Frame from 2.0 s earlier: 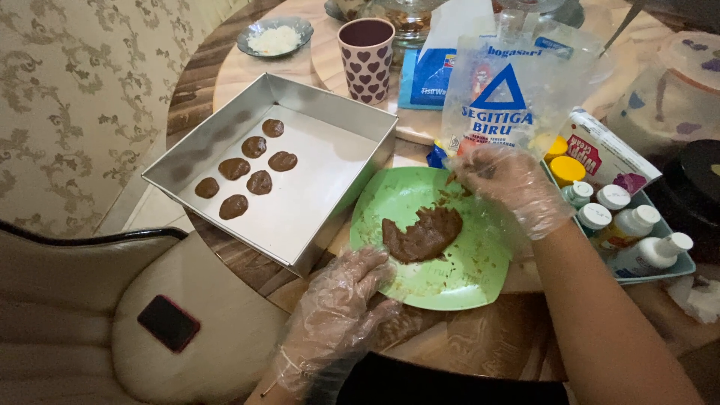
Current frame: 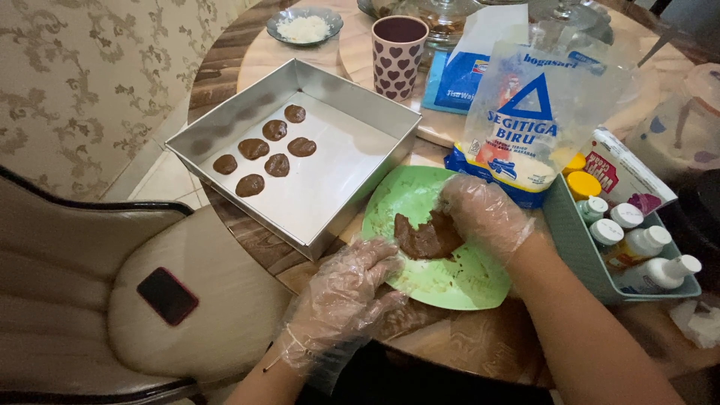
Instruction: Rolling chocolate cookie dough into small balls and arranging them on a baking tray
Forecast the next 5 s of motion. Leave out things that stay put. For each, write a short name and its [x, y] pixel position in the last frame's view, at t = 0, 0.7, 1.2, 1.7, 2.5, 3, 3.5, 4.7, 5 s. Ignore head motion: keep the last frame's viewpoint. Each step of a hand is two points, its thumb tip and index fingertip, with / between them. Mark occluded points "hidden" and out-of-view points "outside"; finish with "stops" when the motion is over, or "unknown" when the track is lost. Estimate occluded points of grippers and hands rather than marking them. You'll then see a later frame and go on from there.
small piece of chocolate cookie dough: hidden [458, 147] [463, 187] [460, 184] [456, 179] [441, 171] hidden [453, 168] [433, 163]
left hand: [402, 292]/[398, 262] [433, 133]/[452, 113] [434, 138]/[475, 157] [433, 142]/[490, 155] [419, 141]/[473, 151] [426, 133]/[459, 150] [518, 238]/[523, 226] [426, 130]/[482, 137] [390, 126]/[442, 116]
right hand: [444, 210]/[446, 202] [477, 153]/[472, 140] [510, 144]/[497, 119] [469, 171]/[469, 162] [473, 200]/[475, 182] [593, 128]/[520, 106] [621, 126]/[572, 85] [646, 159]/[681, 104] [516, 168]/[510, 135]

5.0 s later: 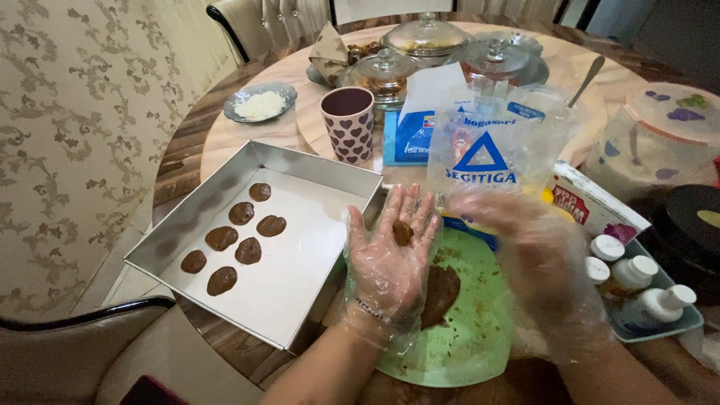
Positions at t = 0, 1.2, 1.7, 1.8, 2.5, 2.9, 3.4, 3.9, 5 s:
small piece of chocolate cookie dough: [402, 233] [393, 230] [398, 230] [398, 230] [417, 226] [417, 232] [426, 225] [436, 220] [398, 237]
left hand: [350, 206]/[402, 183] [345, 207]/[394, 184] [348, 204]/[404, 185] [347, 205]/[401, 184] [359, 202]/[415, 190] [363, 201]/[433, 185] [363, 197]/[434, 179] [374, 201]/[439, 189] [355, 202]/[409, 186]
right hand: [483, 237]/[468, 204] [421, 265]/[398, 221] [430, 249]/[404, 224] [437, 257]/[409, 216] [437, 232]/[440, 217] [421, 250]/[416, 219] [418, 247]/[412, 225] [448, 218]/[451, 207] [439, 238]/[406, 228]

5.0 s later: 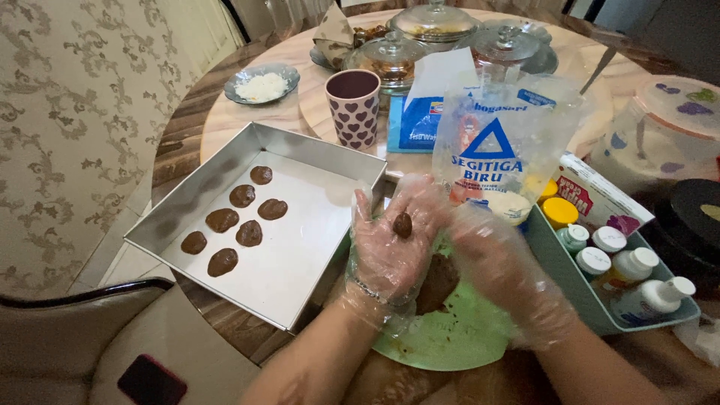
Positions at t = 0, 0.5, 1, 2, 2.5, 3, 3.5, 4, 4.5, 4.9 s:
small piece of chocolate cookie dough: [402, 225] hidden hidden hidden hidden [422, 250] [409, 247] [407, 243] [402, 241] [400, 241]
left hand: [360, 188]/[414, 174] [350, 188]/[409, 172] [336, 195]/[389, 170] [370, 195]/[428, 185] [387, 199]/[443, 195] [368, 198]/[431, 185] [353, 195]/[412, 176] [349, 196]/[410, 176] [347, 196]/[407, 176] [347, 196]/[402, 176]
right hand: [446, 225]/[412, 215] [403, 266]/[385, 242] [401, 277]/[394, 251] [409, 281]/[396, 217] [403, 286]/[395, 218] [475, 207]/[447, 170] [443, 255]/[405, 263] [454, 247]/[409, 227] [440, 262]/[403, 224] [435, 269]/[400, 224]

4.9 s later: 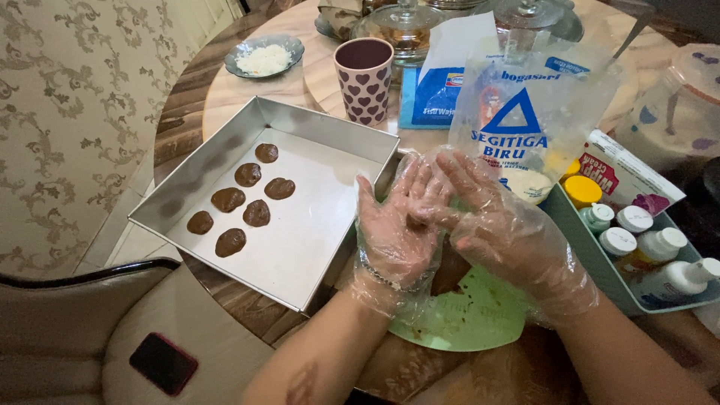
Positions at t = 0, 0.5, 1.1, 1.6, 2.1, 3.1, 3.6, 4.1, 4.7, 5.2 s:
small piece of chocolate cookie dough: [416, 222] [415, 219] [418, 215] hidden hidden hidden hidden hidden hidden [480, 239]
left hand: [359, 174]/[417, 153] [357, 178]/[413, 156] [363, 173]/[422, 154] [382, 173]/[447, 159] [363, 168]/[430, 148] [391, 184]/[448, 166] [423, 185]/[482, 175] [399, 179]/[463, 165] [389, 182]/[454, 169] [425, 188]/[497, 189]
right hand: [456, 251]/[417, 204] [446, 249]/[417, 203] [472, 214]/[435, 170] [434, 248]/[426, 178] [421, 284]/[400, 217] [446, 233]/[435, 181] [450, 220]/[434, 176] [435, 251]/[411, 197] [437, 261]/[413, 217] [523, 171]/[504, 128]

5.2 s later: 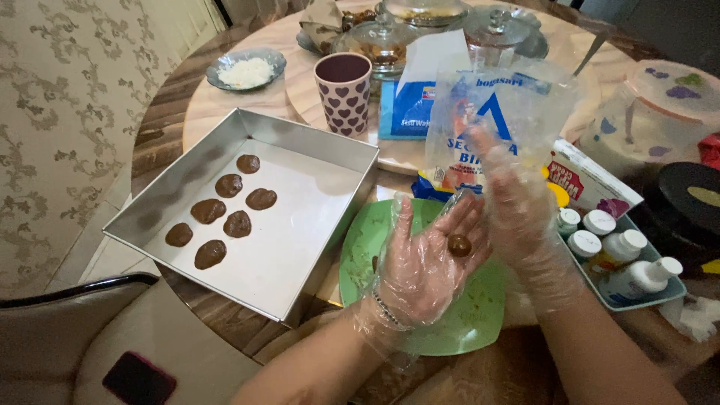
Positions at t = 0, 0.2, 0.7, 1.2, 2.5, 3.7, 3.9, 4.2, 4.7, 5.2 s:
small piece of chocolate cookie dough: [458, 244] [443, 233] [421, 222] [402, 213] hidden hidden [441, 264] [417, 254] [430, 248] [417, 249]
left hand: [404, 196]/[473, 197] [383, 191]/[450, 176] [332, 184]/[402, 153] [335, 185]/[398, 159] [433, 194]/[477, 207] [412, 199]/[472, 206] [412, 194]/[469, 188] [374, 188]/[441, 185] [348, 190]/[386, 166] [366, 195]/[423, 179]
right hand: [494, 178]/[476, 138] [494, 188]/[489, 175] [426, 251]/[392, 218] [459, 219]/[423, 191] [449, 219]/[456, 194] [514, 196]/[469, 171] [525, 180]/[465, 166] [425, 255]/[414, 217] [426, 256]/[427, 239] [444, 208]/[433, 194]

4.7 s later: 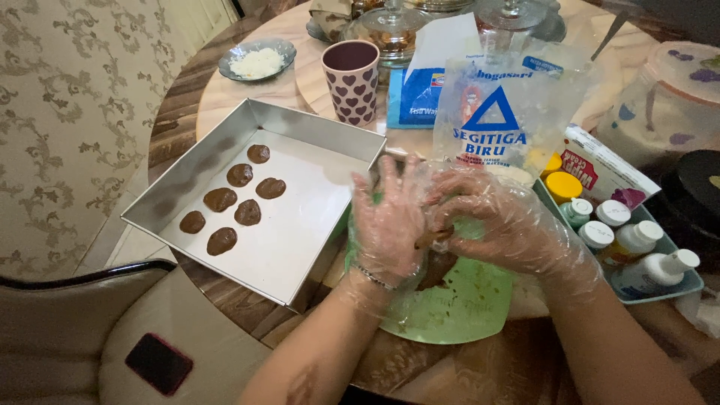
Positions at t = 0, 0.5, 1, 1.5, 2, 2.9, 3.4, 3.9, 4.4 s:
small piece of chocolate cookie dough: [433, 234] [421, 235] [449, 264] [437, 252] [425, 239] [412, 232] [447, 180] [394, 192] [285, 144]
left hand: [352, 175]/[391, 152] [371, 181]/[428, 165] [408, 196]/[459, 172] [421, 203]/[462, 177] [361, 181]/[409, 148] [386, 185]/[392, 136] [435, 197]/[439, 170] [395, 187]/[386, 167] [285, 145]/[283, 149]
right hand: [428, 241]/[430, 224] [446, 192]/[436, 179] [471, 185]/[458, 153] [491, 189]/[484, 148] [488, 168]/[464, 170] [421, 233]/[422, 218] [428, 185]/[434, 176] [457, 183]/[452, 176] [448, 191]/[436, 197]

